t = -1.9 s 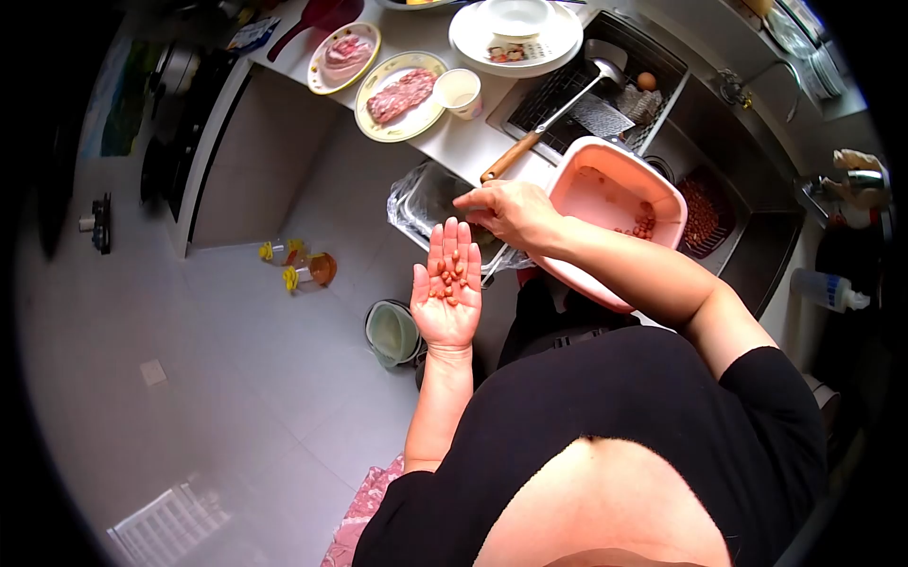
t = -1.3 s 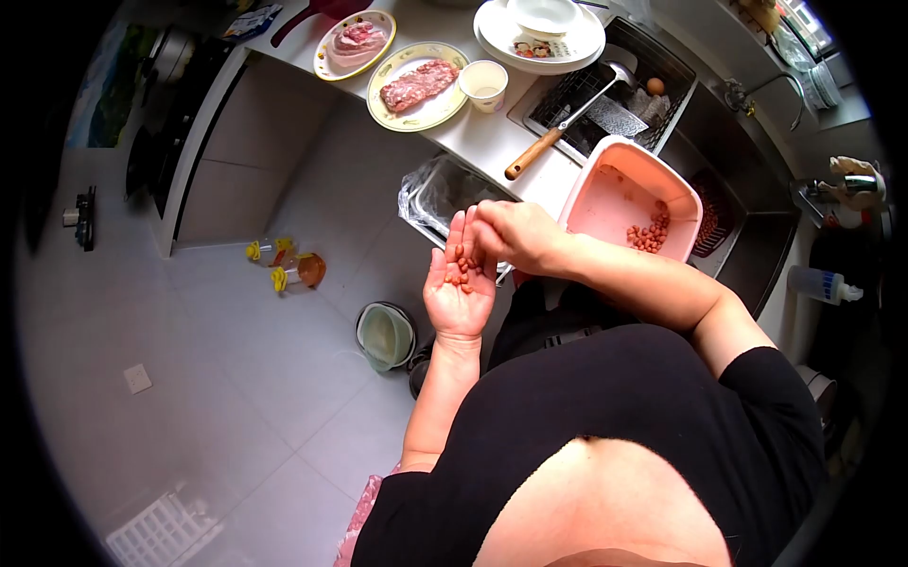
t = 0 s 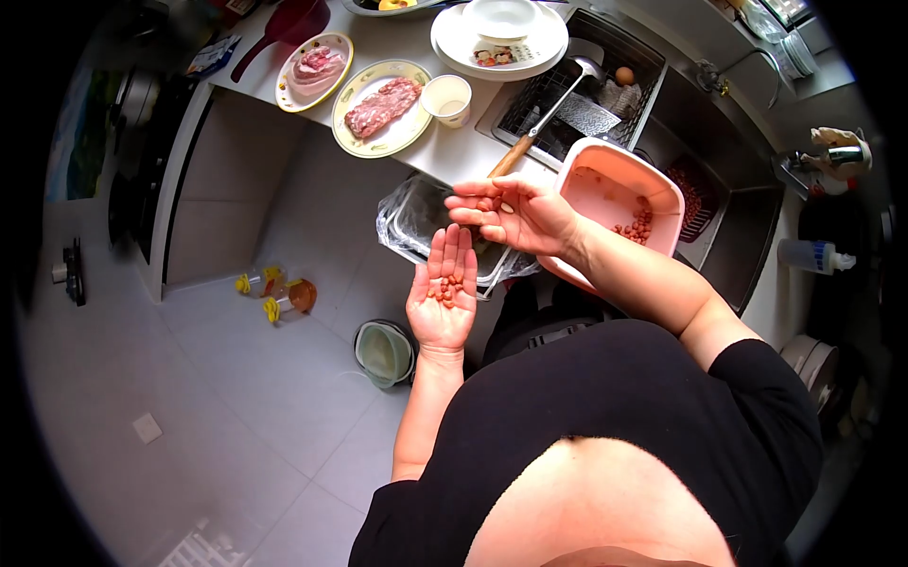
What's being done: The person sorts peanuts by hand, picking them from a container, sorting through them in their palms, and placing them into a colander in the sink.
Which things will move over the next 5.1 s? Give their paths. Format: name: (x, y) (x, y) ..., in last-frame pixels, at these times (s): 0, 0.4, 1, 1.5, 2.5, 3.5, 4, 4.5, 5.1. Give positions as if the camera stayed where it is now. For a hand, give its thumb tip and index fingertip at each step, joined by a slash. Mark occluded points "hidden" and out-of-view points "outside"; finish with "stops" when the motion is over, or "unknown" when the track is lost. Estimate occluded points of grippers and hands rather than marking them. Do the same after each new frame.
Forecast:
small handful of peanuts: (445, 291) (466, 278) (540, 251) (562, 249) (565, 254) (555, 266) (557, 275) (452, 302) (445, 312)
few peanuts: (487, 204) (550, 199) (702, 201) hidden hidden hidden hidden hidden hidden
left hand: (420, 263)/(442, 231) (440, 249)/(463, 216) (514, 213)/(552, 189) (537, 207)/(572, 182) (543, 208)/(578, 183) (536, 226)/(567, 199) (539, 234)/(571, 208) (416, 273)/(439, 232) (411, 282)/(433, 238)
right hand: (497, 185)/(461, 190) (555, 184)/(523, 182) (703, 183)/(693, 189) (609, 245)/(615, 222) (596, 251)/(597, 235) (591, 249)/(594, 238) (587, 242)/(586, 244) (524, 250)/(528, 252) (451, 292)/(448, 283)

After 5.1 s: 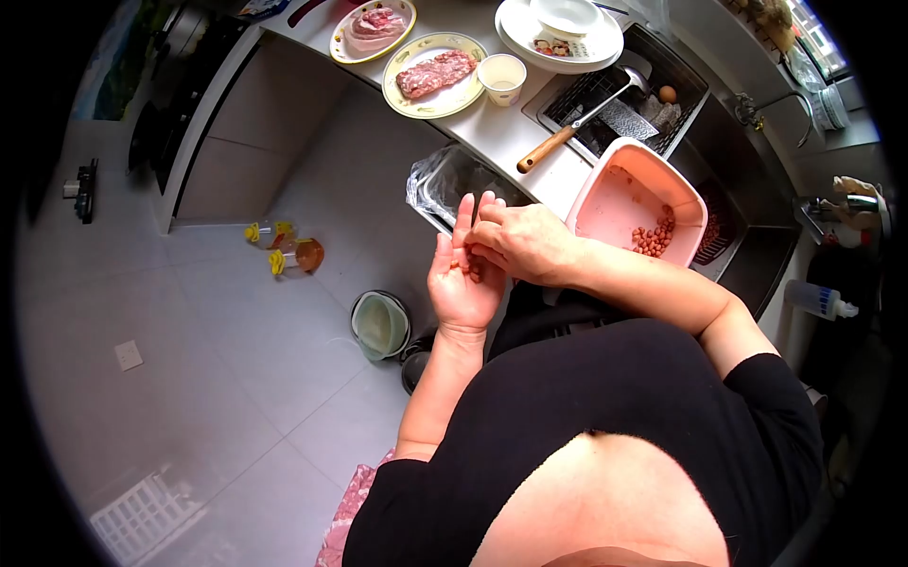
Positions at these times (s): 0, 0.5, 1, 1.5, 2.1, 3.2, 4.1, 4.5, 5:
small handful of peanuts: (471, 269) (475, 248) (493, 235) (517, 235) (529, 229) (638, 241) (725, 245) hidden hidden
left hand: (443, 232)/(472, 196) (454, 214)/(480, 182) (469, 199)/(500, 170) (494, 192)/(526, 164) (513, 197)/(547, 186) (610, 193)/(635, 202) (480, 198)/(490, 191) (560, 237)/(547, 228) (623, 268)/(618, 267)
right hand: (480, 251)/(479, 241) (539, 194)/(543, 212) (539, 204)/(536, 224) (526, 224)/(531, 211) (536, 238)/(535, 229) (640, 224)/(631, 225) (733, 237)/(726, 228) (731, 229)/(724, 224) (697, 216)/(692, 208)

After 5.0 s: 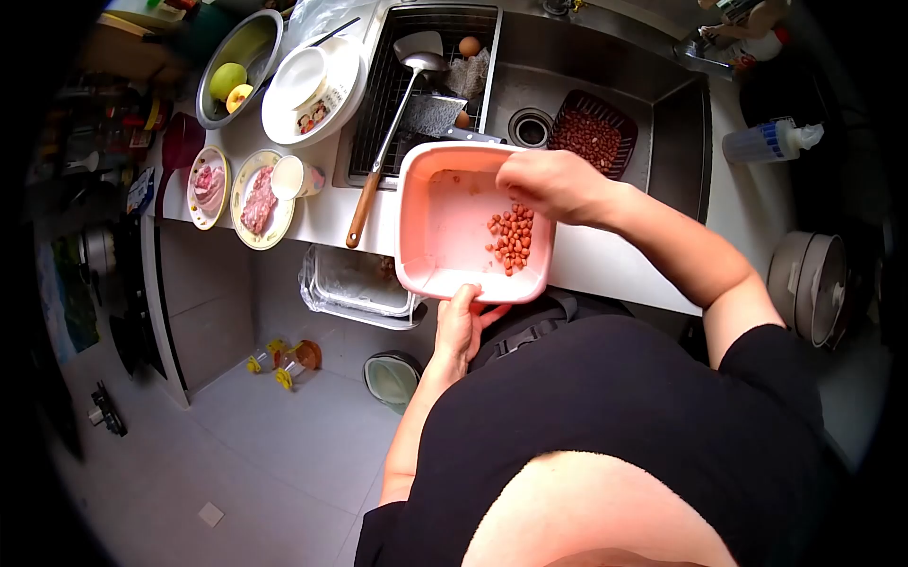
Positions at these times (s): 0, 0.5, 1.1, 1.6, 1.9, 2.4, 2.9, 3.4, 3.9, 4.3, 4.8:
large handful of peanuts: (511, 238) (497, 257) (483, 254) (469, 250) (471, 232) (460, 222) (418, 254) (430, 244) (438, 240) (445, 236) (438, 240)
left hand: (476, 282)/(483, 274) (448, 274)/(443, 259) (429, 251)/(425, 251) (414, 252)/(420, 245) (401, 271)/(393, 255) (428, 207)/(448, 177) (394, 240)/(395, 214) (401, 231)/(410, 200) unknown
right hand: (520, 181)/(511, 175) (518, 228)/(510, 217) (446, 284)/(452, 285) (446, 227)/(452, 248) (461, 205)/(442, 230) (484, 185)/(431, 191) (483, 217)/(471, 201) (462, 262)/(461, 246) (471, 254)/(463, 234) (467, 234)/(468, 227) (505, 137)/(508, 139)

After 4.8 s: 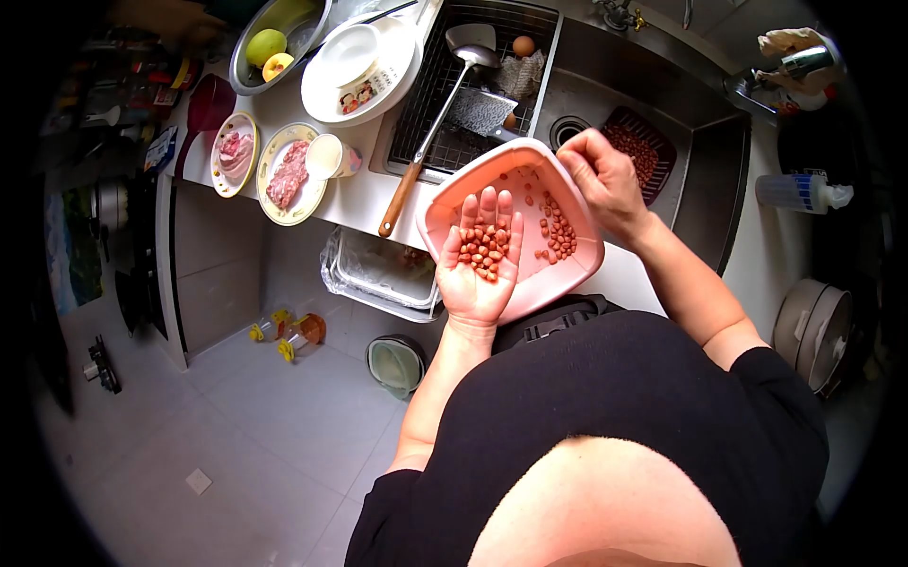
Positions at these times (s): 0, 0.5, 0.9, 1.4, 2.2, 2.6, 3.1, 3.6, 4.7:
large handful of peanuts: (484, 248) (489, 249) (493, 250) (491, 253) (488, 254) (398, 308) (370, 339) (387, 311) (447, 284)
right hand: (565, 154)/(566, 156) (582, 152)/(583, 139) (537, 226)/(532, 212) (529, 239)/(527, 224) (522, 231)/(526, 227) (443, 266)/(449, 258) (371, 323)/(374, 310) (391, 284)/(396, 277) (518, 189)/(513, 206)

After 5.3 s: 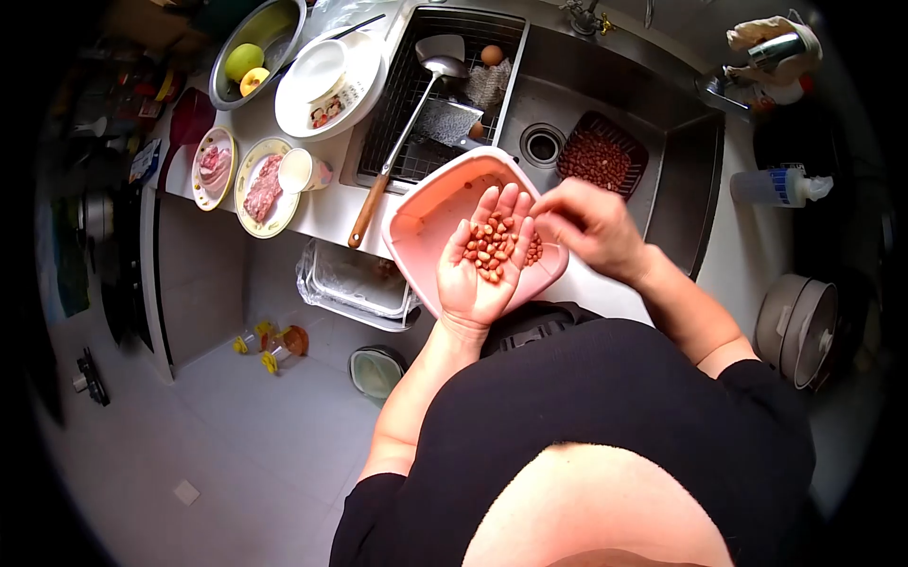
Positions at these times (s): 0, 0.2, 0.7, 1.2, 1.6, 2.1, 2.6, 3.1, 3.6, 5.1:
large handful of peanuts: (491, 245) (499, 237) (496, 236) (491, 242) (463, 261) (324, 345) (323, 348) (321, 351) (315, 357) (483, 233)
left hand: (465, 220)/(494, 187) (479, 212)/(503, 190) (480, 215)/(494, 207) (472, 226)/(486, 216) (438, 247)/(448, 236) (303, 345)/(297, 333) (305, 345)/(303, 320) (302, 352)/(293, 330) (293, 362)/(287, 333) (412, 251)/(441, 205)
right hand: (548, 222)/(547, 209) (513, 272)/(512, 254) (512, 271)/(516, 251) (516, 233)/(518, 238) (504, 235)/(492, 238) (365, 313)/(363, 305) (333, 367)/(324, 360) (302, 356)/(297, 346) (326, 329)/(320, 313) (490, 194)/(460, 195)

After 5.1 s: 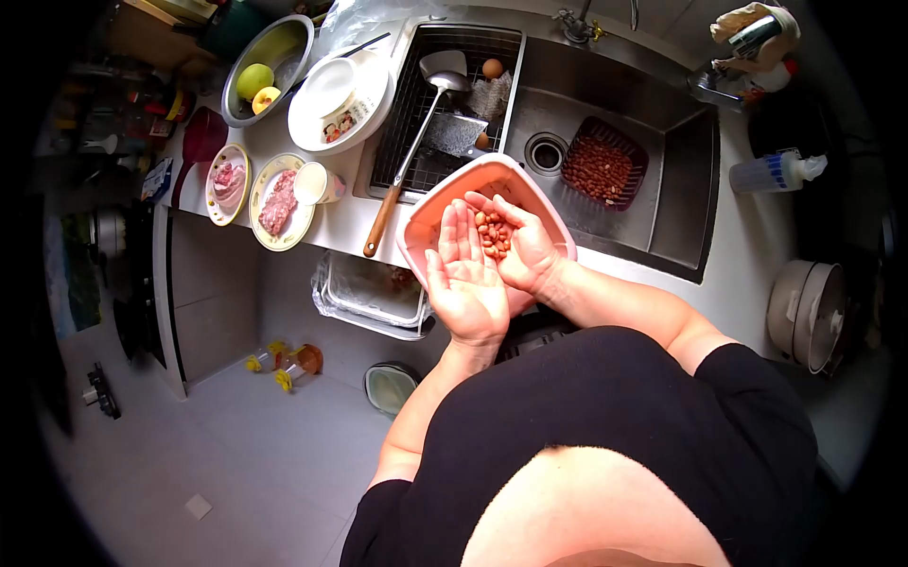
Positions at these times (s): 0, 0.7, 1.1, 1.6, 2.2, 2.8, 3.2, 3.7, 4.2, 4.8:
large handful of peanuts: (494, 234) (500, 230) (506, 226) (521, 227) (531, 223) (544, 223) (539, 227) (537, 223) (574, 190) (601, 170)
left hand: (427, 250)/(452, 207) (399, 273)/(435, 247) (383, 281)/(366, 267) (529, 272)/(501, 227) (555, 277)/(535, 229) (572, 279)/(562, 234) (559, 246)/(551, 236) (543, 247)/(541, 237) (447, 268)/(449, 253) (352, 305)/(359, 298)
right hand: (498, 196)/(469, 198) (503, 197)/(471, 194) (510, 192)/(477, 188) (525, 192)/(487, 186) (535, 190)/(498, 185) (548, 188)/(515, 180) (539, 194)/(506, 192) (542, 195)/(510, 190) (583, 161)/(553, 149) (615, 143)/(587, 126)

